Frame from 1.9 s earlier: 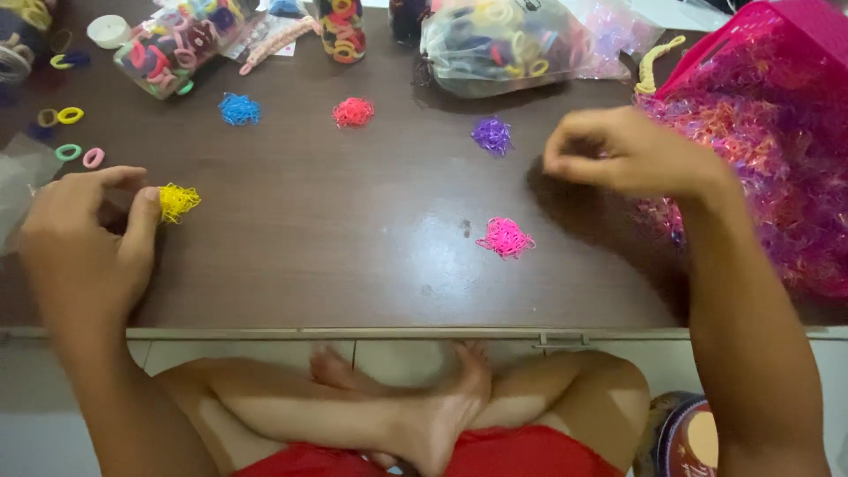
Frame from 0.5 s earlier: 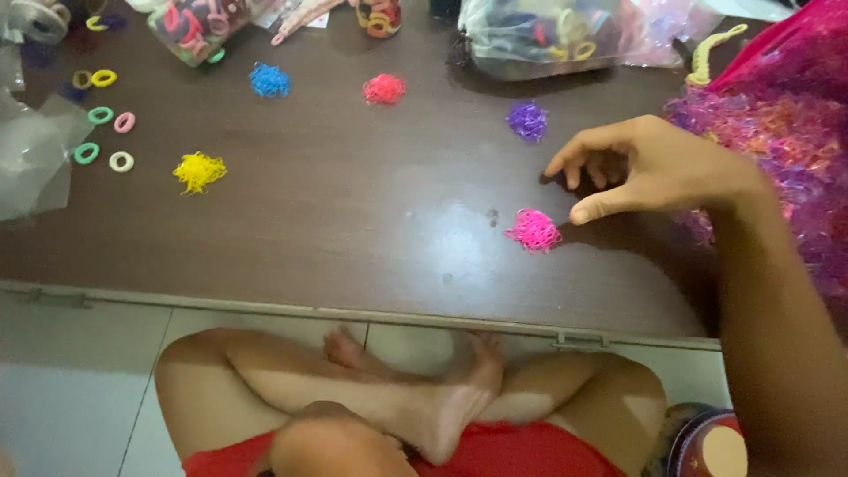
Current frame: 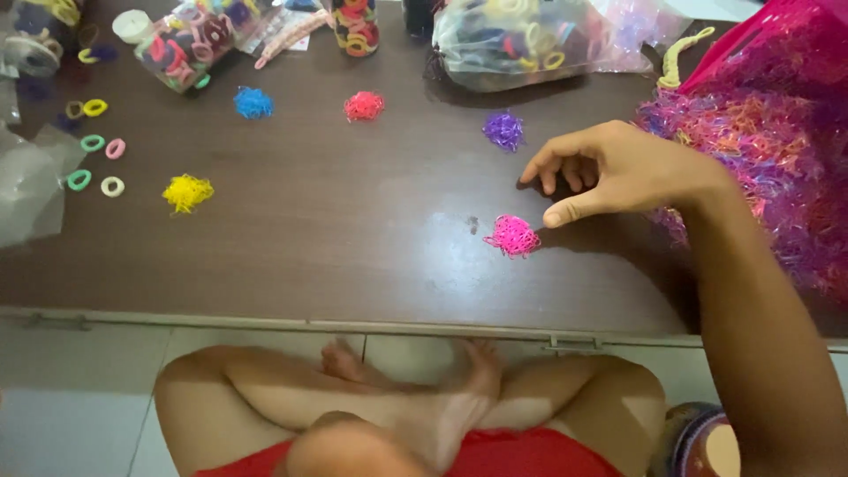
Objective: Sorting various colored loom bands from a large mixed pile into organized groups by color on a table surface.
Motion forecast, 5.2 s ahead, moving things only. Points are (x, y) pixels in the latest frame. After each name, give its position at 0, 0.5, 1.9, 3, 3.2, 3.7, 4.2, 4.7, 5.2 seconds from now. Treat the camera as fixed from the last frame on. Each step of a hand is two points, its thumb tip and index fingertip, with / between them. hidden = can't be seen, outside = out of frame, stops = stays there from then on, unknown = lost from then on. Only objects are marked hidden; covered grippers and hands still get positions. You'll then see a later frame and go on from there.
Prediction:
right hand: (552, 227)/(529, 190) (559, 207)/(539, 179) (576, 125)/(576, 118) (546, 140)/(541, 104) (563, 126)/(561, 92) (661, 103)/(645, 96) (631, 158)/(637, 139) (624, 147)/(629, 137) (617, 150)/(630, 134)

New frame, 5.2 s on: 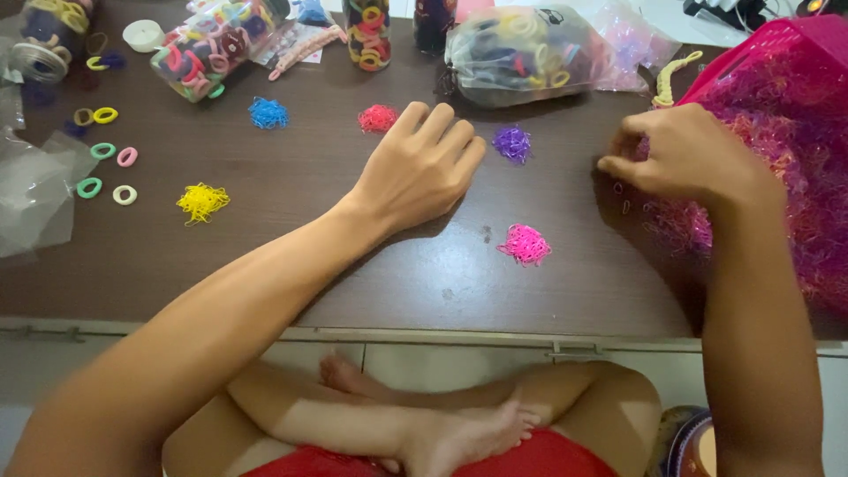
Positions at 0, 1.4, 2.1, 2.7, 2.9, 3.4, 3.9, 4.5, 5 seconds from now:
red loom band: (600, 163) (525, 188) (390, 88) hidden hidden hidden hidden hidden hidden
purple loom band: hidden hidden hidden hidden (613, 141) (539, 145) (533, 160) hidden hidden
left hand: (469, 147)/(462, 146) (508, 186)/(502, 154) (389, 76)/(384, 73) (373, 102)/(354, 97) (373, 98)/(353, 88) (387, 95)/(373, 81) (390, 100)/(377, 90) (393, 103)/(378, 97) (423, 134)/(413, 123)
right hand: (612, 169)/(623, 155) (545, 188)/(538, 180) (602, 132)/(596, 114) (631, 148)/(630, 132) (628, 151)/(626, 135) (560, 143)/(553, 125) (558, 168)/(544, 157) (551, 180)/(527, 168) (536, 179)/(517, 168)

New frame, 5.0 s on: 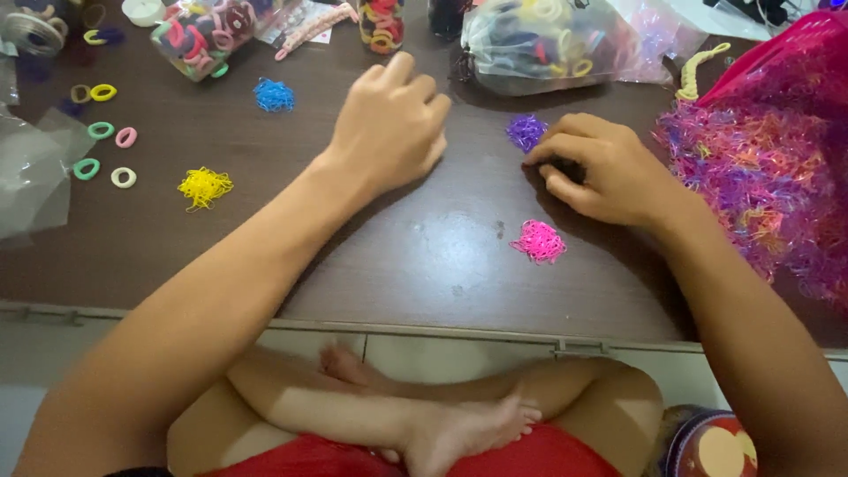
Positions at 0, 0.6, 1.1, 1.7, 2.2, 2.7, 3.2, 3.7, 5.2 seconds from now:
pink loom band: hidden hidden hidden (636, 163) (636, 163) (629, 159) (630, 152) (627, 146) (565, 225)
left hand: (436, 121)/(426, 109) (471, 146)/(456, 150) (470, 149)/(458, 149) (470, 147)/(458, 149) (469, 148)/(458, 150) (469, 148)/(459, 149) (469, 149)/(458, 149) stops
right hand: (552, 173)/(533, 160) (601, 137)/(592, 117) (596, 140)/(592, 122) (701, 121)/(685, 106) (679, 161)/(663, 142) (641, 170)/(649, 158) (649, 162)/(642, 138) (645, 155)/(648, 135) (579, 227)/(566, 219)

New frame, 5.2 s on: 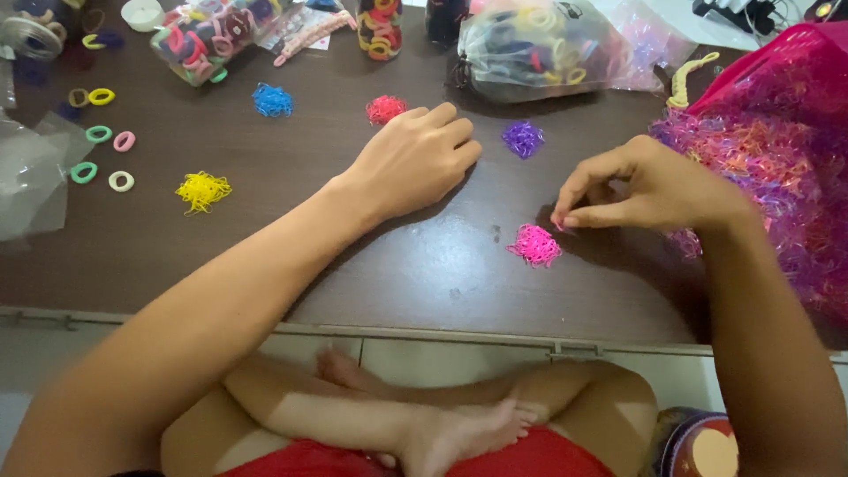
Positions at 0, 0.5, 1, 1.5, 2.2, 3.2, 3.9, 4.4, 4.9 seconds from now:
yellow loom band: hidden hidden (623, 146) (559, 147) (506, 171) (180, 173) hidden hidden hidden
left hand: (464, 156)/(456, 155) (465, 156)/(459, 155) (465, 155)/(457, 155) (482, 160)/(477, 147) (506, 168)/(487, 165) (171, 183)/(161, 178) (224, 195)/(224, 182) (213, 204)/(213, 184) (295, 173)/(286, 126)
right hand: (573, 227)/(561, 219) (595, 182)/(577, 169) (649, 150)/(641, 131) (570, 158)/(570, 142) (522, 164)/(519, 162) (560, 135)/(563, 132) (577, 125)/(574, 122) (669, 142)/(650, 121) (624, 164)/(631, 153)

